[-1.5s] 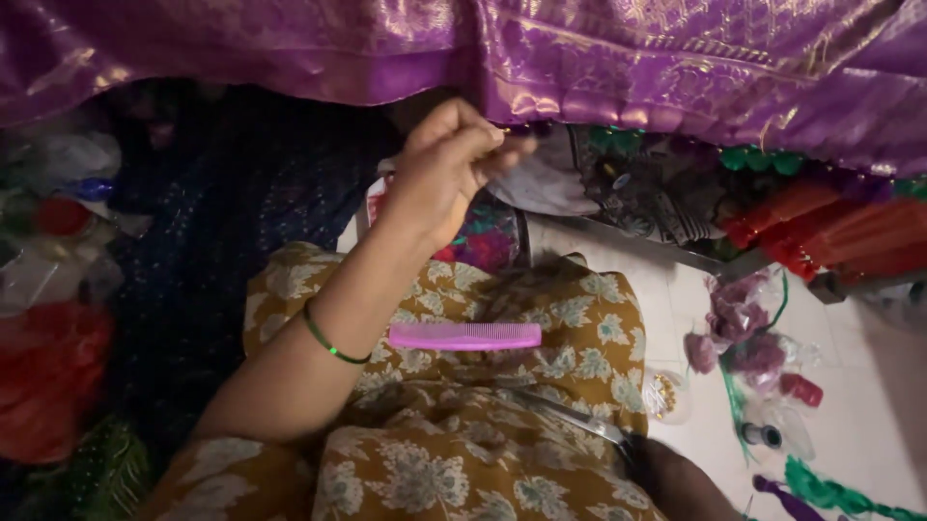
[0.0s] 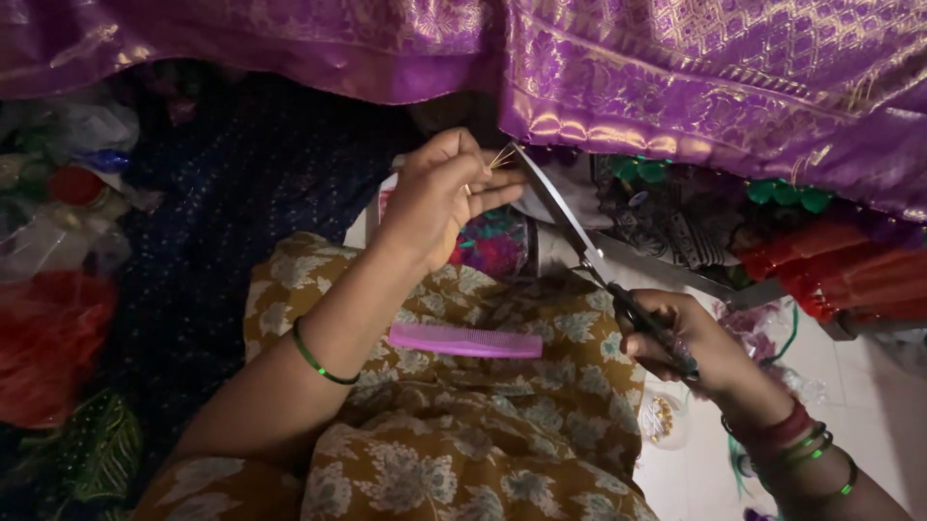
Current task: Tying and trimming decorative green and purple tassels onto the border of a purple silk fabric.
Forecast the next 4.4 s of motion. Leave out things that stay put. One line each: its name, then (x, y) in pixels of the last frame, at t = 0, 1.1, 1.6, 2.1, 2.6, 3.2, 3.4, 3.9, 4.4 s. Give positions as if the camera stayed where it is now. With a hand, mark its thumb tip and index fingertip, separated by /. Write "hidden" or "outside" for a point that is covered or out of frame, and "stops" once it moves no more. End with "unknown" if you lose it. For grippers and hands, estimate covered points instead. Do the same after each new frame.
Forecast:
black-handled scissors: (601, 275) (625, 217) (603, 192) (546, 402) (533, 397) (518, 391) stops
purple silk fabric: (521, 65) (521, 65) (521, 65) (521, 65) (521, 65) (512, 64) (501, 59) (523, 47) hidden
short purple thread bundle: hidden hidden hidden (472, 195) (542, 287) (666, 452) stops
left hand: (482, 166)/(474, 169) (499, 168)/(509, 169) (497, 170)/(504, 172) (472, 202)/(484, 198) (504, 201)/(498, 166) (508, 106)/(521, 122) (490, 78)/(505, 74) (356, 31)/(377, 46) (437, 145)/(451, 164)
right hand: (623, 350)/(638, 346) (641, 288)/(677, 257) (627, 259)/(650, 230) (603, 420)/(572, 395) (540, 264)/(535, 244) (661, 464)/(660, 477) (649, 468)/(650, 482) (898, 207)/(840, 173) unknown

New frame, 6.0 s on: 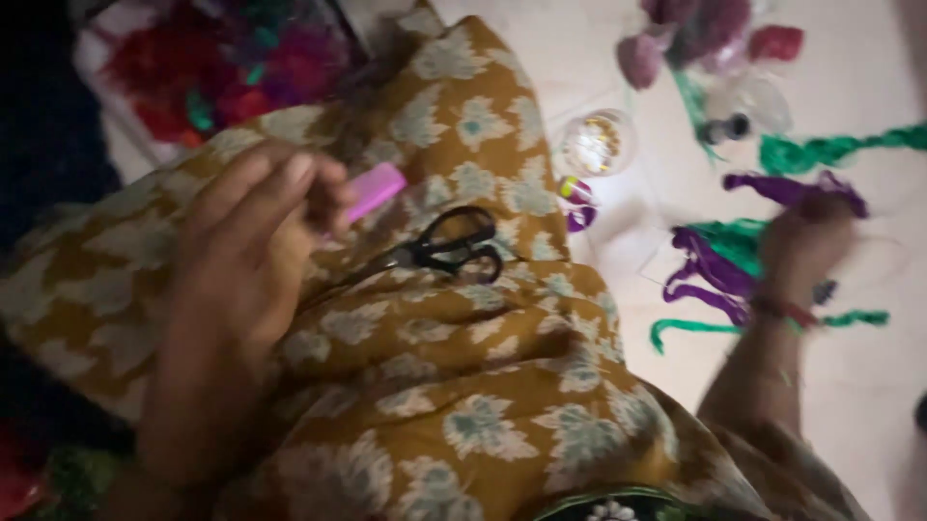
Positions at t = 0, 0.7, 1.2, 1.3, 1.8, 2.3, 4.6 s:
pink comb: (362, 197) (362, 197) (240, 209) (269, 165) outside hidden hidden
green thread bundle: hidden (76, 305) outside outside (65, 140) (142, 47) hidden
left hand: (296, 163)/(323, 171) outside outside outside outside outside (314, 108)/(312, 70)
right hand: (809, 210)/(809, 199) outside (308, 207)/(276, 172) (337, 187)/(297, 165) outside unknown

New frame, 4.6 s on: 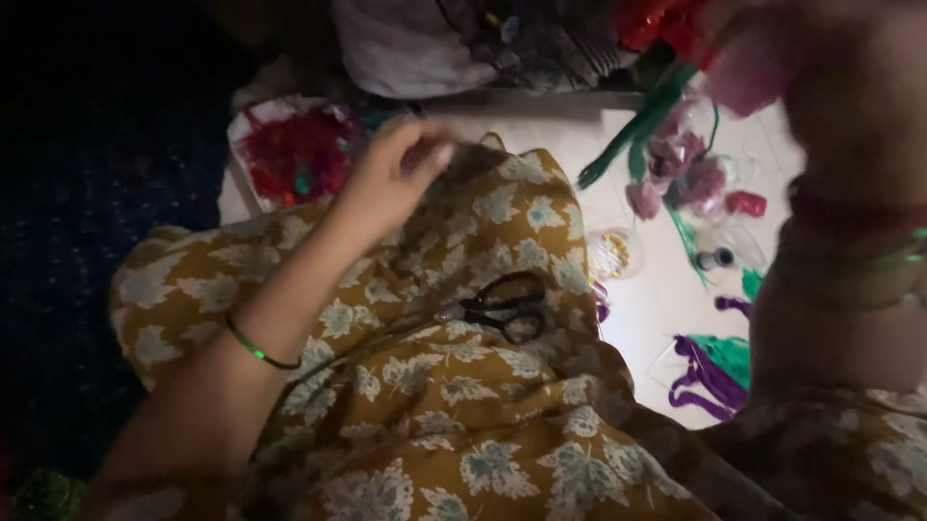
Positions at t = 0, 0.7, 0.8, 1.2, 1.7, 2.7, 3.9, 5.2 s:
pink comb: hidden (840, 126) (760, 144) (667, 200) (627, 180) (650, 149) (625, 168) (644, 201)
green thread bundle: hidden (593, 212) (589, 206) (536, 230) (522, 235) (504, 231) (484, 244) (468, 248)
left hand: (455, 159)/(457, 136) (641, 181)/(644, 170) (642, 165)/(652, 150) (427, 212)/(442, 211) (432, 250)/(438, 260) (418, 255)/(423, 267) (369, 261)/(372, 272) (339, 253)/(348, 262)

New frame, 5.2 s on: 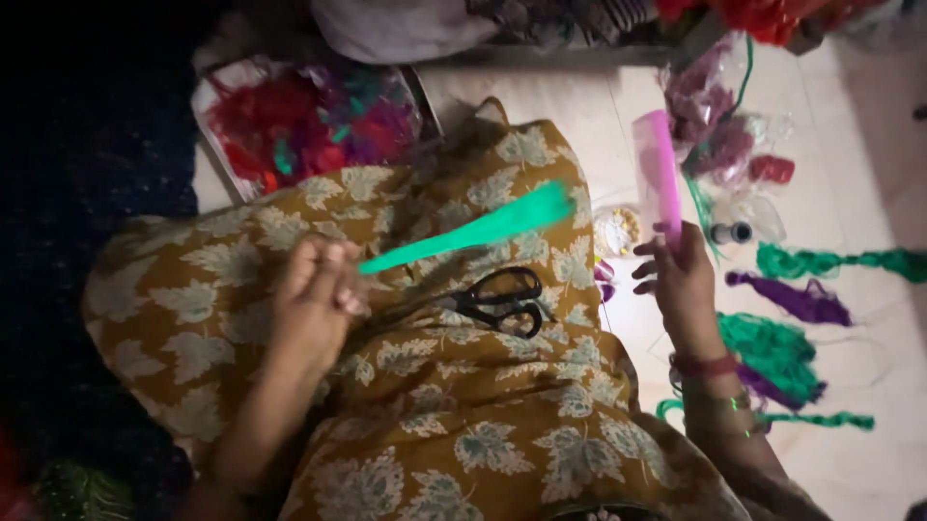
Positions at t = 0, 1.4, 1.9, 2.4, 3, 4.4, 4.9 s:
pink comb: (659, 177) outside stops
green thread bundle: (466, 234) (621, 131) (375, 146) (374, 150) (342, 145) outside (543, 200)
left hand: (326, 243)/(336, 252) (383, 95)/(349, 35) (345, 90)/(329, 54) (354, 91)/(347, 80) (351, 52)/(363, 26) outside (384, 77)/(399, 66)
right hand: (654, 238)/(655, 228) (658, 58)/(656, 42) (417, 91)/(402, 95) (407, 87)/(397, 76) (384, 10)/outside unknown

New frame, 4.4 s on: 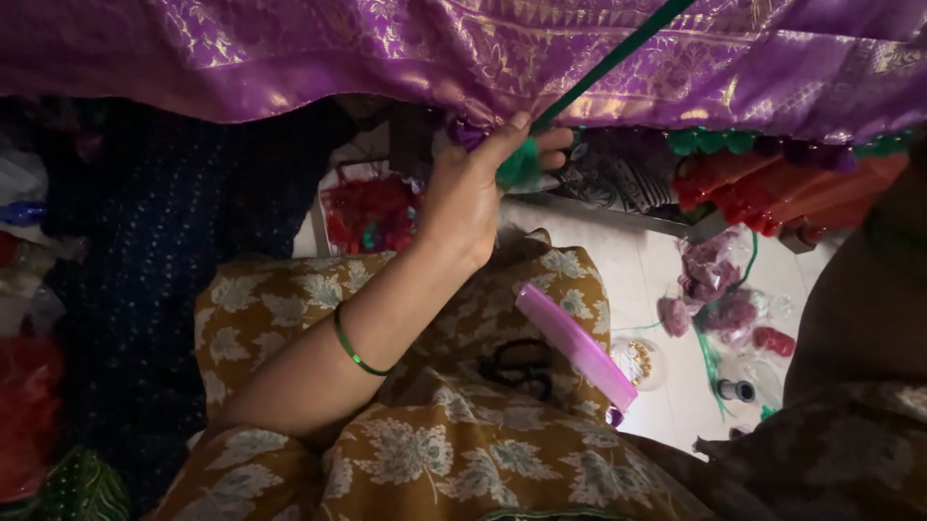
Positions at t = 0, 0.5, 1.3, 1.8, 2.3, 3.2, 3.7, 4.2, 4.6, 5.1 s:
pink comb: (577, 347) (577, 347) (577, 347) (577, 347) (553, 319) (646, 192) (618, 185) (425, 341) stops
purple silk fabric: (485, 58) (505, 63) (478, 38) (492, 82) (492, 72) (494, 52) (491, 66) (497, 42) stops
green thread bundle: (601, 69) (609, 263) (489, 180) (515, 210) (516, 196) (518, 171) (497, 211) (522, 164) (506, 230) (522, 173)
left hand: (520, 119)/(543, 122) (521, 170)/(530, 167) (482, 159)/(482, 137) (523, 130)/(520, 126) unknown

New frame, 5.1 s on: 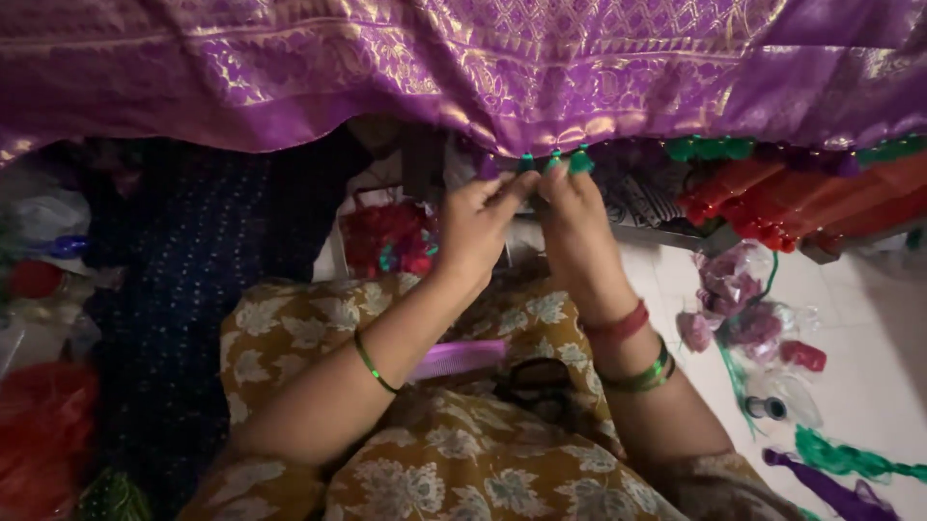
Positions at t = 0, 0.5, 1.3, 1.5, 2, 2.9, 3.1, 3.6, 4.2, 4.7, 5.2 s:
purple silk fabric: (492, 75) (517, 67) (531, 59) (513, 62) (498, 81) (470, 80) (465, 85) (474, 87) (466, 63) (438, 39) (450, 59)
green thread bundle: (524, 195) (527, 215) (521, 205) (507, 202) (532, 206) (496, 241) (513, 190) (497, 242) (477, 232) (460, 181) (472, 237)
thin gold thread: hidden hidden (728, 111) (702, 111) (524, 229) (510, 243) (515, 245) (525, 216) (514, 155) (505, 159) (496, 163)
left hand: (529, 180)/(537, 180) (533, 172)/(533, 169) (538, 169)/(536, 172) (526, 163)/(533, 166) (527, 166)/(542, 172) (507, 163)/(526, 164) (507, 157)/(527, 162) (515, 165)/(529, 169) (517, 170)/(518, 177) (483, 166)/(483, 153) (490, 169)/(495, 162)
right hand: (547, 169)/(538, 165) (548, 182)/(532, 190) (753, 124)/(765, 111) (718, 135)/(729, 130) (548, 250)/(548, 244) (515, 254)/(500, 198) (540, 278)/(551, 217) (546, 217)/(547, 212) (529, 136)/(522, 132) (484, 125)/(481, 116) (506, 170)/(495, 152)

